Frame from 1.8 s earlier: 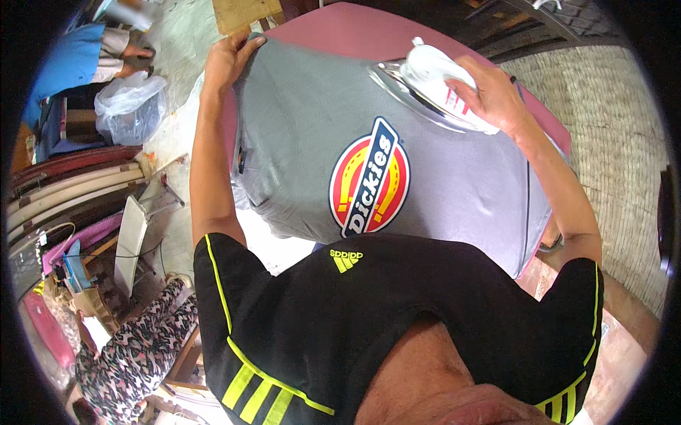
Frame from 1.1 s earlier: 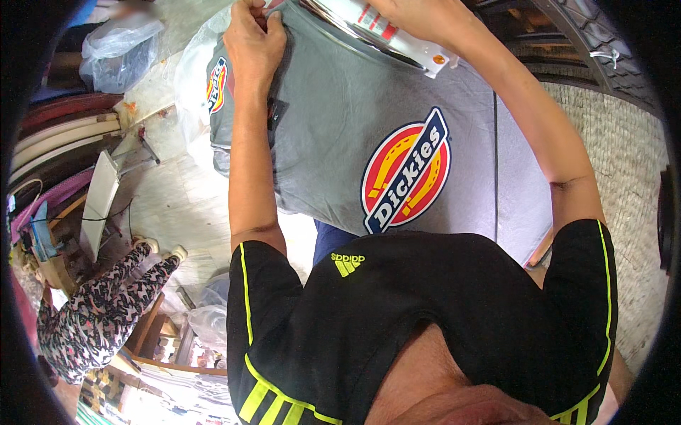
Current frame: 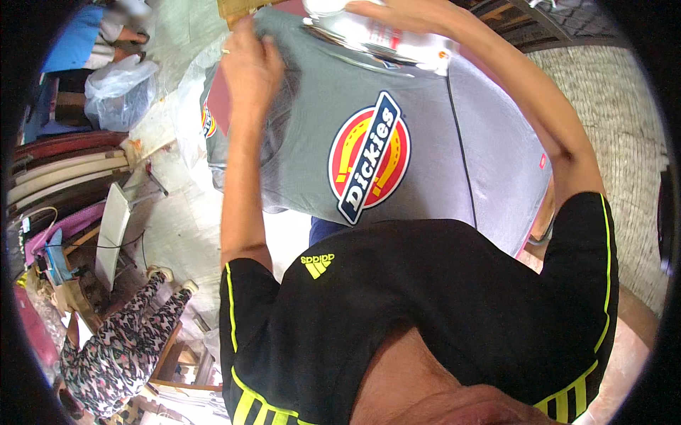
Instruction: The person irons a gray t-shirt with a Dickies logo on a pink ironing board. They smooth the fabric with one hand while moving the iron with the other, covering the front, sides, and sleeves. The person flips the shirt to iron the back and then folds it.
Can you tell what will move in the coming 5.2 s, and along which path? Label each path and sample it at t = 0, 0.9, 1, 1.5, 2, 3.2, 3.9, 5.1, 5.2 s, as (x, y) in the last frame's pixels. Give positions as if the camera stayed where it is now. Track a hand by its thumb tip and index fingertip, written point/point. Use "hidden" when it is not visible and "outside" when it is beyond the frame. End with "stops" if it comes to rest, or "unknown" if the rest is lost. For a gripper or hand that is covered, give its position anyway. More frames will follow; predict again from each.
white clothes iron: (375, 37) (413, 69) (427, 78) (417, 75) (380, 56) (487, 120) (464, 133) (522, 182) (532, 166)
left hand: (271, 38)/(255, 19) (460, 183)/(467, 150) (459, 181)/(467, 149) (457, 180)/(467, 151) (457, 180)/(467, 152) (408, 98)/(405, 63) (407, 100)/(400, 65) (450, 120)/(449, 80) (450, 119)/(450, 79)
right hand: (371, 8)/(379, 6) (405, 38)/(415, 31) (430, 50)/(437, 49) (414, 48)/(420, 40) (364, 34)/(374, 20) (500, 99)/(501, 92) (477, 114)/(478, 109) (536, 176)/(540, 172) (547, 160)/(549, 153)

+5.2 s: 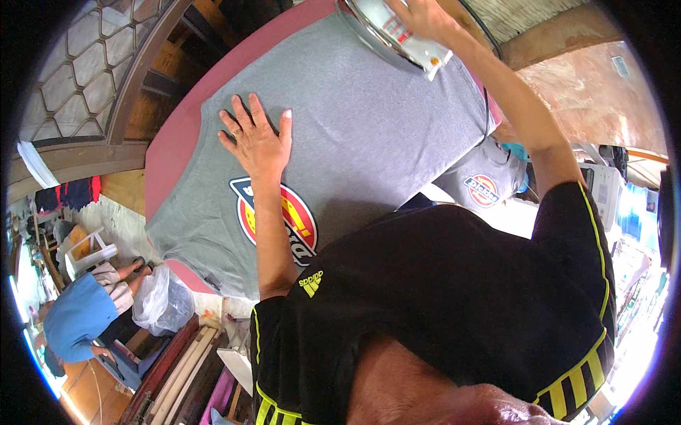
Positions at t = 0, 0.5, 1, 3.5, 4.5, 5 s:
white clothes iron: (394, 32) (392, 71) (393, 42) hidden (372, 17) (384, 16)
left hand: (287, 113)/(250, 96) (298, 78)/(262, 64) (289, 83)/(255, 68) (278, 81)/(247, 64) (263, 80)/(235, 70) (263, 82)/(234, 72)
right hand: (391, 11)/(388, 3) (386, 53)/(383, 47) (377, 18)/(375, 8) outside outside outside

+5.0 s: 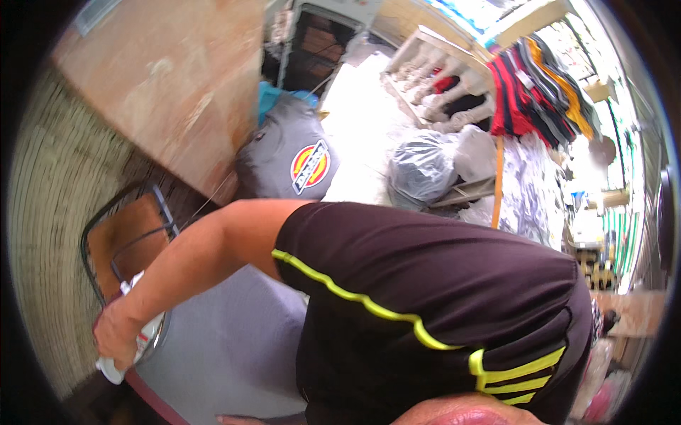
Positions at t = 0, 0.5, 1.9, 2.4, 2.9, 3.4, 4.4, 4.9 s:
white clothes iron: (138, 329) (140, 315) (159, 282) (208, 271) (153, 349) (141, 339) (205, 424) outside
gray sleeveless Dickies shirt: (223, 345) (223, 345) (223, 345) (223, 345) (223, 345) (223, 345) (270, 395) (282, 405)
left hand: (217, 415)/outside (216, 398)/(206, 418) (212, 395)/(203, 414) (211, 398)/(202, 417) (209, 394)/(201, 413) (211, 397)/(208, 419) outside outside
right hand: (123, 365)/(118, 350) (123, 329)/(112, 321) (132, 280)/(121, 291) (198, 286)/(187, 277) (138, 381)/(130, 361) (133, 349)/(121, 343) outside outside

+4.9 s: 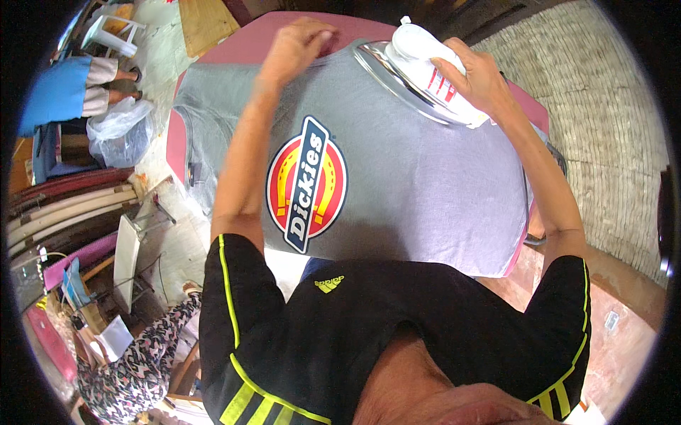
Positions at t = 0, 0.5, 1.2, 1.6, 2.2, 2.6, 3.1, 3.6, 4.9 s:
white clothes iron: (430, 78) (311, 73) (203, 88) (241, 77) (337, 95) (391, 145) (422, 187) (439, 235) (540, 169)
gray sleeveless Dickies shirt: (372, 165) (365, 166) (349, 150) (370, 162) stops
left hand: (326, 35)/(328, 30) (202, 61)/(195, 69) (189, 91)/(177, 85) (189, 96)/(177, 91) (437, 138)/(447, 133) (480, 195)/(484, 190) (421, 258)/(421, 251) (355, 203)/(353, 190) (424, 210)/(433, 171)
right hand: (433, 61)/(438, 54) (320, 58)/(331, 43) (192, 62)/(211, 44) (213, 62)/(229, 45) (300, 55)/(311, 39) (362, 91)/(374, 80) (406, 130)/(413, 117) (431, 221)/(441, 207) (560, 128)/(559, 131)

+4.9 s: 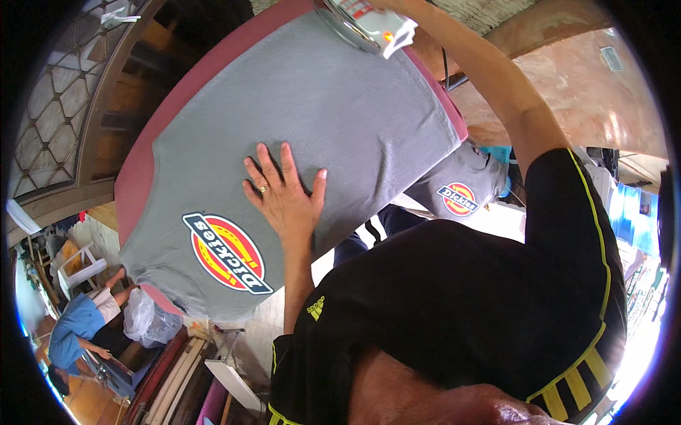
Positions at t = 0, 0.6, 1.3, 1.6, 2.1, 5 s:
white clothes iron: (364, 21) (431, 28) (428, 24) (433, 21) (449, 35) (449, 35)
gray sleeveless Dickies shirt: (293, 170) (293, 170) (293, 170) (293, 170) (293, 170) (240, 170)
left hand: (319, 171)/(283, 144) (314, 167)/(277, 144) (320, 165)/(282, 143) (321, 161)/(287, 137) (361, 250)/(367, 231) unknown
right hand: outside outside/(425, 1) outside outside (326, 39)/(314, 18) unknown

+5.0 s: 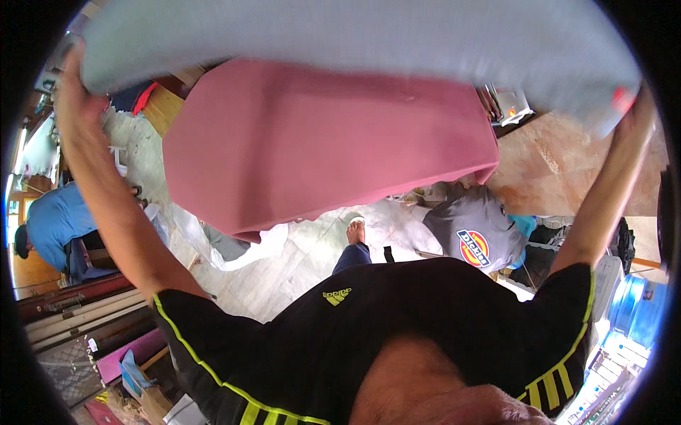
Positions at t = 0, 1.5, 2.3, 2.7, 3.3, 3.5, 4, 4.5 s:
gray sleeveless Dickies shirt: (356, 37) (348, 142) (350, 130) (348, 132) (351, 137) (347, 138) (352, 137) (353, 136)
left hand: (83, 46)/(94, 42) (243, 203)/(234, 204) (258, 70)/(253, 65) (255, 63)/(247, 65) (282, 68)/(265, 56) (254, 89)/(248, 81) (245, 199)/(239, 195) (333, 155)/(310, 126)
right hand: (620, 80)/(610, 69) (475, 126)/(481, 122) (373, 34)/(374, 24) (371, 30)/(378, 26) (355, 62)/(353, 42) (284, 124)/(272, 105) (275, 113)/(268, 89) (410, 156)/(410, 119)

